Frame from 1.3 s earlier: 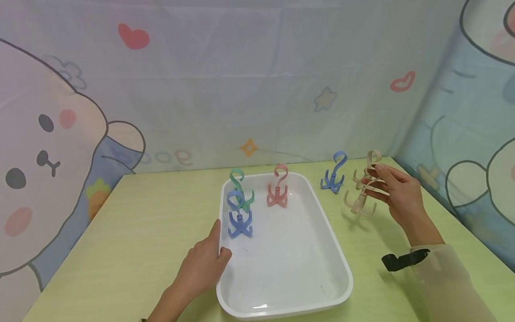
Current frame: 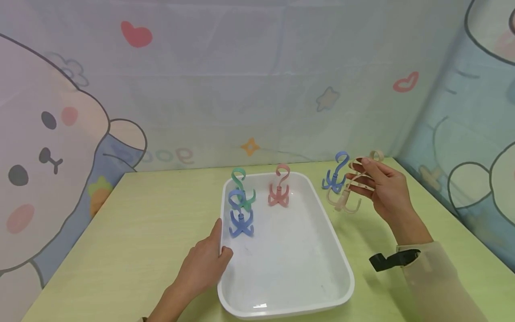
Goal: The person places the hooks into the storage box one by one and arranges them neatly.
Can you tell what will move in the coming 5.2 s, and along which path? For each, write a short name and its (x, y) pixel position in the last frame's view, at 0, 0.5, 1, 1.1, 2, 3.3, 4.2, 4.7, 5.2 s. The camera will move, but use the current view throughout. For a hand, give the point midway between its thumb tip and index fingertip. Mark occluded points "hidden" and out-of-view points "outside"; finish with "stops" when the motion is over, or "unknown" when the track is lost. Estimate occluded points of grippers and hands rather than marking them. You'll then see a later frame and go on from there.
beige four-prong plastic hook: (345, 192) (338, 190) (328, 192) (325, 192) (307, 192) (288, 197) (284, 203) (283, 207) (282, 209)
right hand: (350, 161) (343, 158) (333, 158) (331, 158) (309, 157) (286, 164) (280, 170) (278, 176) (277, 179)

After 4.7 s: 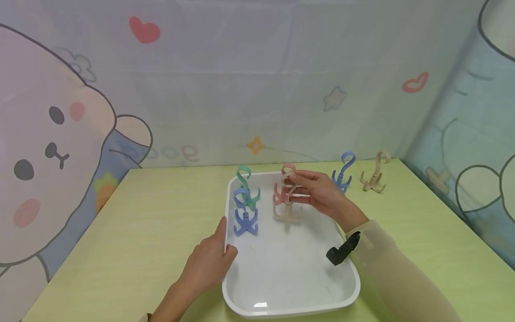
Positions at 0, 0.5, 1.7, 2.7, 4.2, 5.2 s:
right hand: (283, 175) (282, 178) (283, 181) (297, 164) (338, 165) (346, 165)

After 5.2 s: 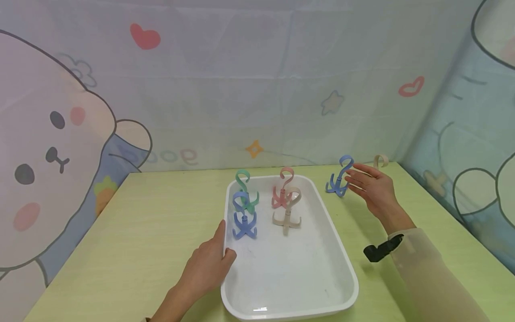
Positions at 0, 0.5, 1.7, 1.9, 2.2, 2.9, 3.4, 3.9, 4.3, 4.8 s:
blue four-prong plastic hook: (339, 179) (339, 179) (339, 179) (339, 179) (339, 179) (337, 179) (337, 182) (337, 183) (337, 183) (332, 187)
right hand: (344, 168) (346, 167) (344, 166) (344, 165) (343, 163) (336, 162) (334, 165) stops

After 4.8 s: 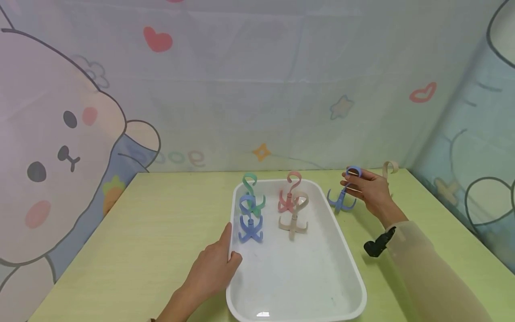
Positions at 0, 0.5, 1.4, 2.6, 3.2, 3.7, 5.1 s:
blue four-prong plastic hook: (343, 192) (344, 191) (345, 186) (332, 195) (321, 200) (308, 206) (277, 223)
right hand: (340, 172) (341, 170) (342, 163) (327, 167) (313, 173) (302, 178) (270, 200)

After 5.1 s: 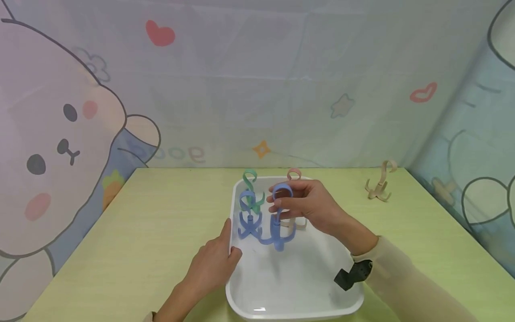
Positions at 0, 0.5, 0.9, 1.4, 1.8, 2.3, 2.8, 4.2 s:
blue four-prong plastic hook: (278, 220) (270, 230) (263, 236) (257, 242) (254, 247) stops
right hand: (271, 196) (263, 206) (257, 212) (251, 219) (246, 224) (243, 226) (242, 228) (298, 185)

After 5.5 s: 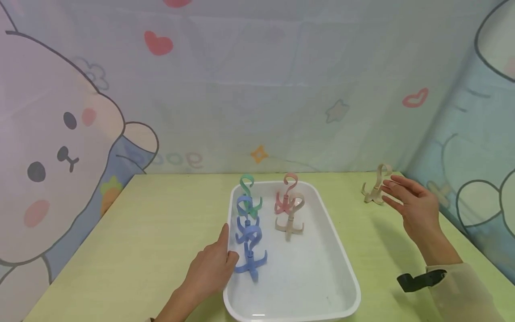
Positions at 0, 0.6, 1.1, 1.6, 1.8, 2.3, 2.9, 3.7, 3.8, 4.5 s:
right hand: (381, 180) (385, 179) (384, 180) (384, 182) (384, 182) (386, 180) (391, 179) stops

